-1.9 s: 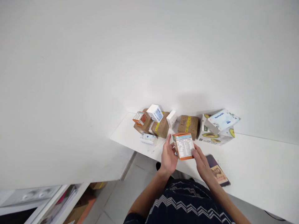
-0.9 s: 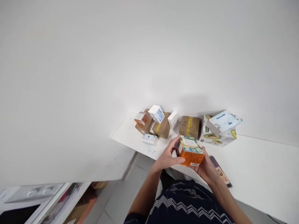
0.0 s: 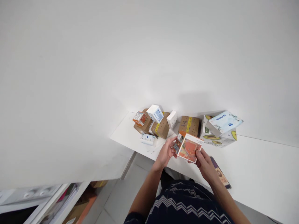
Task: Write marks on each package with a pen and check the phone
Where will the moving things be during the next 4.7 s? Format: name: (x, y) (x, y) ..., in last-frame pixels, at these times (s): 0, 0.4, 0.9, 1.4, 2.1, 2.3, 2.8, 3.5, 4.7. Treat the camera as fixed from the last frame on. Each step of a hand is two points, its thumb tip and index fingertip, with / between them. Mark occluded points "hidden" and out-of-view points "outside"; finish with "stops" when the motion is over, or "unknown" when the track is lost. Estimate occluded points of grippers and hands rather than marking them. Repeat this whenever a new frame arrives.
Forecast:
orange printed carton: (188, 147) (186, 150) (182, 148) (179, 143) (179, 141) (178, 142) (182, 144) (182, 145) (175, 143)
black pen: hidden (194, 147) (194, 147) (202, 149) (225, 154) (232, 162) (226, 170) (222, 169) (191, 150)
left hand: (170, 138)/(178, 137) (173, 140)/(177, 135) (171, 138)/(179, 139) (167, 138)/(174, 139) (167, 138)/(170, 137) (170, 141)/(169, 135) (175, 145)/(170, 136) (176, 147)/(170, 137) (169, 144)/(164, 136)
right hand: (196, 149)/(190, 147) (193, 147)/(183, 154) (193, 149)/(193, 154) unknown

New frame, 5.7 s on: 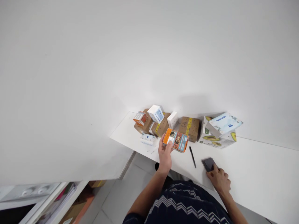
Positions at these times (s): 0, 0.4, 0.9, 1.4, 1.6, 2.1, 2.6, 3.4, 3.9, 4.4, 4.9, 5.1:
orange printed carton: (176, 140) (174, 141) (173, 143) (172, 142) (173, 141) (173, 140) (174, 140) (191, 119) (196, 121) stops
smartphone with patterned case: (213, 170) (211, 167) (209, 181) (194, 193) (192, 191) (189, 181) (200, 167) (223, 171) (227, 177) stops
flat white power bank box: (172, 120) (172, 120) (172, 120) (172, 120) (172, 120) (172, 120) (172, 120) (172, 120) (173, 118) (166, 131) (172, 142) (175, 144)
left hand: (170, 140)/(165, 134) (169, 141)/(164, 135) (168, 142)/(163, 135) (171, 144)/(166, 137) (171, 144)/(167, 137) (171, 144)/(167, 136) (170, 140)/(165, 134) (197, 123)/(193, 116) (173, 122)/(172, 115) (154, 131)/(152, 127) (151, 139)/(150, 136) (146, 139)/(151, 137)
right hand: (210, 171)/(214, 165) (212, 160)/(208, 160) (215, 161)/(195, 158) (196, 159)/(179, 162) (194, 159)/(179, 163) (195, 158)/(179, 162) (203, 157)/(191, 156) (218, 172)/(224, 168) (207, 163)/(209, 157) (192, 152)/(189, 151) (189, 157)/(189, 146) (191, 160)/(191, 149)

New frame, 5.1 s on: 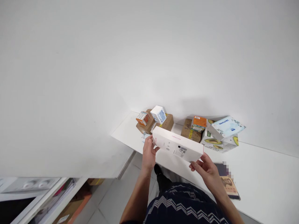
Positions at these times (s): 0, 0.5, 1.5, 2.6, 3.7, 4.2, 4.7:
black pen: (193, 160) (193, 160) (193, 160) (193, 160) (195, 162) (223, 158) (206, 166)
flat white power bank box: (178, 144) (178, 153) (177, 149) (180, 147) (180, 142) (176, 139) (184, 144)
left hand: (149, 138)/(154, 136) (159, 142)/(159, 137) (151, 139)/(156, 138) (153, 138)/(160, 136) (164, 147)/(160, 136) (165, 147)/(160, 137) (171, 150)/(168, 140)
right hand: (193, 161)/(193, 151) (200, 161)/(194, 155) (195, 162)/(195, 152) (200, 159)/(200, 148) (192, 158)/(193, 158) (210, 150)/(210, 152) (188, 153)/(186, 152)

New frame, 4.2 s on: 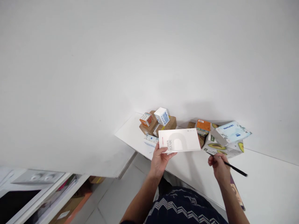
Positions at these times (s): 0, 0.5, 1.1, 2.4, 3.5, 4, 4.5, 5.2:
black pen: (227, 164) (210, 170) (203, 166) (201, 169) stops
smartphone with patterned case: (236, 193) (236, 193) (236, 193) (236, 193) (236, 193) (236, 193) (236, 193) (224, 181)
flat white power bank box: (179, 141) (188, 147) (187, 147) (175, 136) (176, 138) (186, 123) (185, 122) (169, 135)
left hand: (168, 148)/(163, 138) (174, 152)/(171, 142) (174, 153)/(170, 142) (163, 141)/(161, 138) (175, 143)/(171, 137) (187, 130)/(184, 123) (186, 127)/(184, 122) (157, 136)/(156, 135)
right hand: (213, 154)/(214, 157) (191, 156)/(189, 154) (187, 153)/(185, 152) (199, 173)/(201, 177) (199, 174)/(199, 177) (200, 176)/(200, 178) (208, 173)/(208, 174) (223, 175)/(225, 175)

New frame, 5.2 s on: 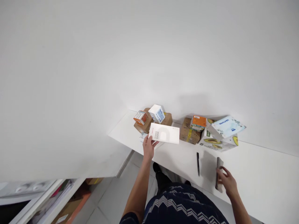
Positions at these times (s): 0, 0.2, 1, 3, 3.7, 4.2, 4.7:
smartphone with patterned case: (219, 174) (220, 169) (189, 171) (218, 171) (216, 170) (212, 170) (220, 170)
flat white power bank box: (164, 133) (167, 132) (186, 145) (165, 128) (179, 123) stops
white and blue soft tissue pack: (144, 137) (144, 137) (144, 137) (144, 137) (144, 137) (148, 140) (159, 142)
left hand: (152, 136)/(151, 134) (153, 136)/(153, 136) (169, 147)/(169, 141) (161, 131)/(157, 127) (181, 130)/(176, 123) (153, 142)/(153, 134) (162, 149)/(159, 141)
right hand: (217, 167)/(220, 166) (224, 161)/(211, 158) (192, 156)/(179, 156) (213, 166)/(217, 166) (210, 169)/(217, 164) (210, 162)/(215, 159) (202, 161)/(202, 160)

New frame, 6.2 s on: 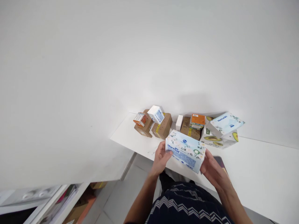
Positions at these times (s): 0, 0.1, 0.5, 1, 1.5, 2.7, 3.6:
left hand: (172, 150)/(171, 143) (172, 151)/(172, 143) (170, 148)/(173, 143) (172, 148)/(176, 146) (171, 146)/(176, 147) (164, 144)/(168, 146) (165, 151)/(170, 141)
right hand: (209, 156)/(197, 144) (208, 160)/(199, 144) (201, 166)/(200, 146) (195, 168)/(198, 147) (193, 164)/(196, 144) (202, 158)/(203, 144) (200, 160)/(200, 145)

